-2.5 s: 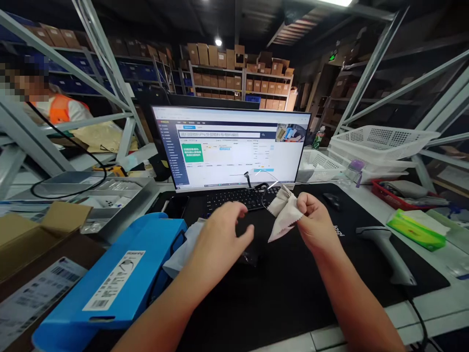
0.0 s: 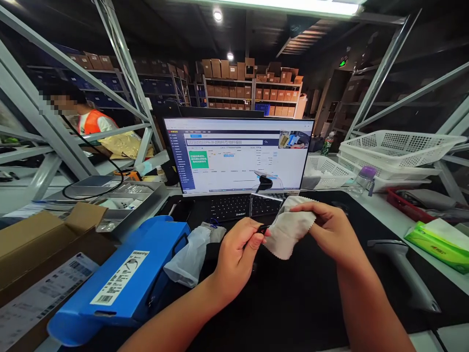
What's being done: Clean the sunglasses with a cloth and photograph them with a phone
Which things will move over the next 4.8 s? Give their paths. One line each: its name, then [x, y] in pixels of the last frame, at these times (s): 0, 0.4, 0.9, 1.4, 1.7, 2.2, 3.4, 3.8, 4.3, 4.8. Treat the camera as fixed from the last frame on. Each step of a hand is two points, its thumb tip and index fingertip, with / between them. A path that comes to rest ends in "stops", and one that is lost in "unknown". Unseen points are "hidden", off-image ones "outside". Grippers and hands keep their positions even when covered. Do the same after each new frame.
black-armed sunglasses: [267, 205] [266, 205] [269, 204] [278, 203] [282, 203] [277, 208] [285, 215] [288, 218] [298, 224] [303, 229]
light grey cleaning cloth: [288, 228] [279, 233] [274, 237] [270, 236] [281, 229] [318, 203] [315, 218] [313, 213] stops
left hand: [261, 232]/[269, 240] [261, 232]/[271, 240] [264, 236]/[273, 238] [271, 242]/[284, 234] [271, 239]/[275, 249] [268, 241]/[277, 247] [275, 245]/[282, 254] [277, 249]/[284, 257] [282, 253]/[288, 265] [288, 257]/[290, 270]
right hand: [297, 220]/[290, 211] [291, 222]/[286, 206] [270, 239]/[287, 233] [272, 233]/[296, 236] [289, 213]/[307, 223] [320, 197]/[331, 194] [320, 209]/[312, 204] [322, 206]/[315, 202] [326, 206]/[317, 205] [323, 208]/[315, 206]

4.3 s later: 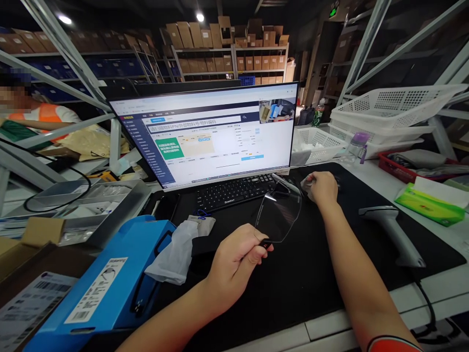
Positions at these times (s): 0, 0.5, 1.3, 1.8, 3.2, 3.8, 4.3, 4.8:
black-armed sunglasses: [280, 210] [286, 215] [281, 211] [272, 206] [191, 248] [206, 262] [208, 253] [200, 245]
light grey cleaning cloth: [307, 187] [306, 187] [302, 197] [309, 203] stops
black glasses case: hidden hidden hidden hidden [213, 312] [213, 312] [213, 312] [216, 281]
left hand: [262, 246]/[270, 256] [268, 251]/[273, 261] [264, 247]/[271, 255] [258, 242]/[269, 251] [165, 311]/[201, 304] outside/[213, 339] [188, 323]/[215, 315] [182, 312]/[203, 311]
right hand: [316, 182]/[307, 181] [313, 184]/[305, 183] [309, 193]/[300, 188] [305, 188]/[307, 179] [285, 204]/[279, 194] [286, 211]/[278, 198] [279, 217]/[272, 204] [239, 252]/[226, 237]

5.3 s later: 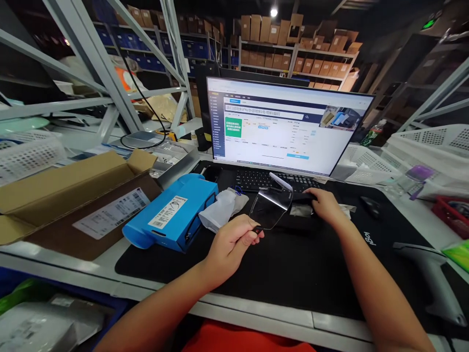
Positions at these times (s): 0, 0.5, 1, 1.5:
black-armed sunglasses: [273, 203] [284, 209] [281, 201] [299, 208]
black glasses case: [299, 212] [312, 208] stops
left hand: [256, 231]/[262, 242] [269, 231]/[274, 245] [257, 209]/[261, 217] [259, 225]/[260, 222]
right hand: [315, 201]/[302, 194] [331, 201]/[324, 188] [309, 221]/[301, 217] [329, 219]/[329, 221]

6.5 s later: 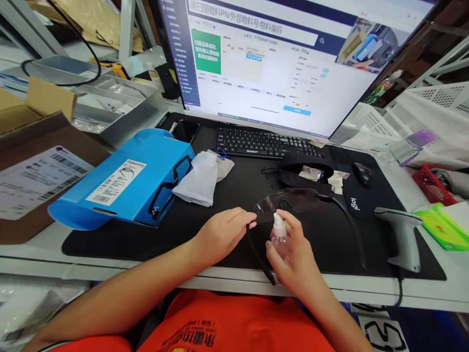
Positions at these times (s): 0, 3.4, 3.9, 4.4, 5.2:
black-armed sunglasses: [293, 203] hidden [263, 177] [260, 174] [248, 156]
small clear spray bottle: [280, 238] hidden outside hidden hidden
white tissue: [457, 215] hidden [367, 139] [339, 148] [222, 183]

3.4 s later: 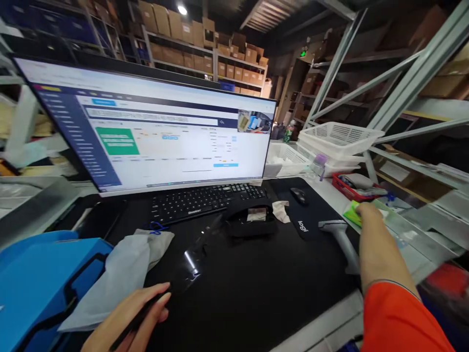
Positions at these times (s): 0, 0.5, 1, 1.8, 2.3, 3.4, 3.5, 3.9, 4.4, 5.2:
black-armed sunglasses: hidden [198, 250] [188, 254] [166, 242] [187, 240] [188, 244] [188, 246] [186, 241] [189, 240] [190, 242]
white tissue: hidden [286, 176] [265, 194] [172, 273] [185, 276] [194, 277] [189, 292] [194, 264] [193, 261] [191, 272]

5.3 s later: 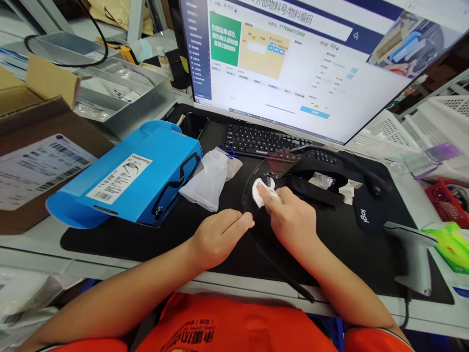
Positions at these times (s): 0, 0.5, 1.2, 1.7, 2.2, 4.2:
black-armed sunglasses: [273, 172] [269, 168] [273, 168] [277, 165] [265, 164] [276, 171]
white tissue: [262, 192] [260, 194] [262, 194] [267, 190] [327, 187] hidden
left hand: [240, 224]/[255, 219] [241, 223]/[250, 218] [236, 224]/[250, 221] [236, 215]/[246, 213] [233, 204]/[238, 205] [236, 206]/[244, 204]
right hand: [274, 204]/[256, 188] [271, 207]/[252, 194] [271, 207]/[252, 191] [278, 198]/[262, 187] [349, 172]/[345, 163] [411, 164]/[405, 167]

